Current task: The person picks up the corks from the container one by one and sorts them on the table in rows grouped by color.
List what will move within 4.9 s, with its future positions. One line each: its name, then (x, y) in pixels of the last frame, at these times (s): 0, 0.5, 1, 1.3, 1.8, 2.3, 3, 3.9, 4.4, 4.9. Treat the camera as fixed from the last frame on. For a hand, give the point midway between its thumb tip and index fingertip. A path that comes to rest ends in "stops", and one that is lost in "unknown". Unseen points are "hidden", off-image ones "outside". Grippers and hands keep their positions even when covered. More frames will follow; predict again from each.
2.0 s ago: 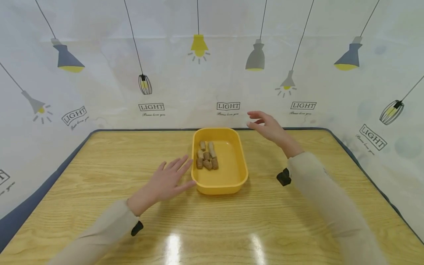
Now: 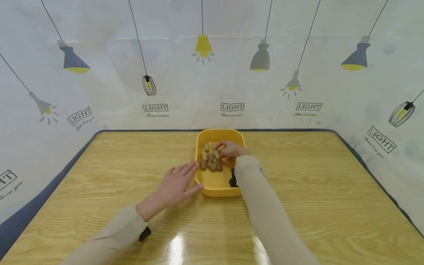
light tan cork: (217, 155) (216, 155) (216, 151) (218, 142) (232, 134) (246, 138) (256, 148) (259, 152) stops
right hand: (218, 153) (216, 154) (216, 151) (218, 141) (231, 134) (245, 136) (254, 146) (258, 150) (259, 143) (245, 126)

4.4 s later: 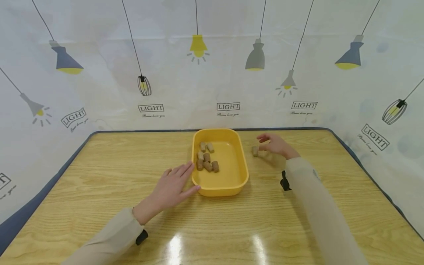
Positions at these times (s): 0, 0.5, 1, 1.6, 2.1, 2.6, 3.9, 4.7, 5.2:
light tan cork: (211, 147) (211, 147) (211, 147) (211, 147) (211, 147) (209, 147) (222, 130) (241, 127) (253, 135)
right hand: (255, 142) (241, 126) (217, 124) (209, 136) (211, 143) (211, 147) (221, 132) (240, 129) (251, 136)

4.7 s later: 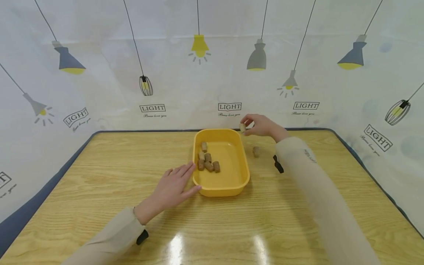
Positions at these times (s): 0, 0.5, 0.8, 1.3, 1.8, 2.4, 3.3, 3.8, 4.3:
light tan cork: (242, 127) (254, 136) (258, 141) (264, 149) stops
right hand: (241, 129) (252, 136) (257, 141) (262, 148) (263, 150) (264, 147) (235, 128) (210, 135) (205, 146)

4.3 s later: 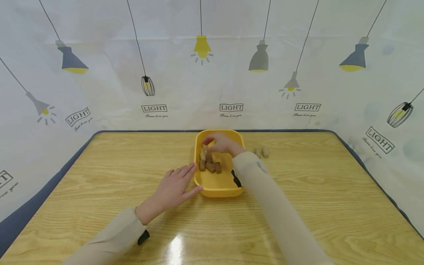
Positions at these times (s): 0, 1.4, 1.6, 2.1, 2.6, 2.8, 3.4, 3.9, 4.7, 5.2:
light tan cork: (203, 157) (203, 157) (203, 156) (203, 156) (202, 156) (202, 156) (203, 153) (205, 139) (230, 130) (256, 132)
right hand: (206, 147) (206, 155) (206, 155) (206, 156) (206, 156) (206, 156) (206, 153) (208, 140) (231, 133) (256, 133)

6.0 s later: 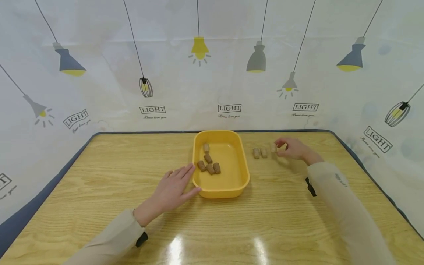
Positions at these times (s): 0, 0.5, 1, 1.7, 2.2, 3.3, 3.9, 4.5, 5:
right hand: (273, 147) (272, 150) (272, 150) (269, 141) (248, 128) (206, 136) (205, 144) (204, 145) (208, 147)

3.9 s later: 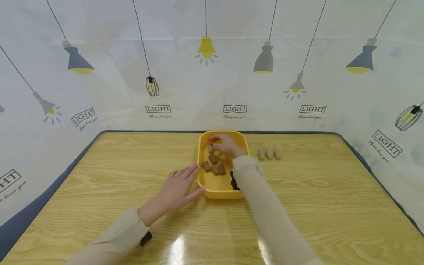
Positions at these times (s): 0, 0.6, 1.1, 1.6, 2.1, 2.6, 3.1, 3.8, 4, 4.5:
light tan cork: (211, 149) (211, 149) (212, 149) (213, 149) (216, 142) (225, 132) (237, 131) (263, 136) (273, 138) (288, 147)
right hand: (210, 144) (209, 146) (212, 148) (214, 148) (216, 142) (225, 131) (236, 131) (260, 135) (269, 137) (284, 146)

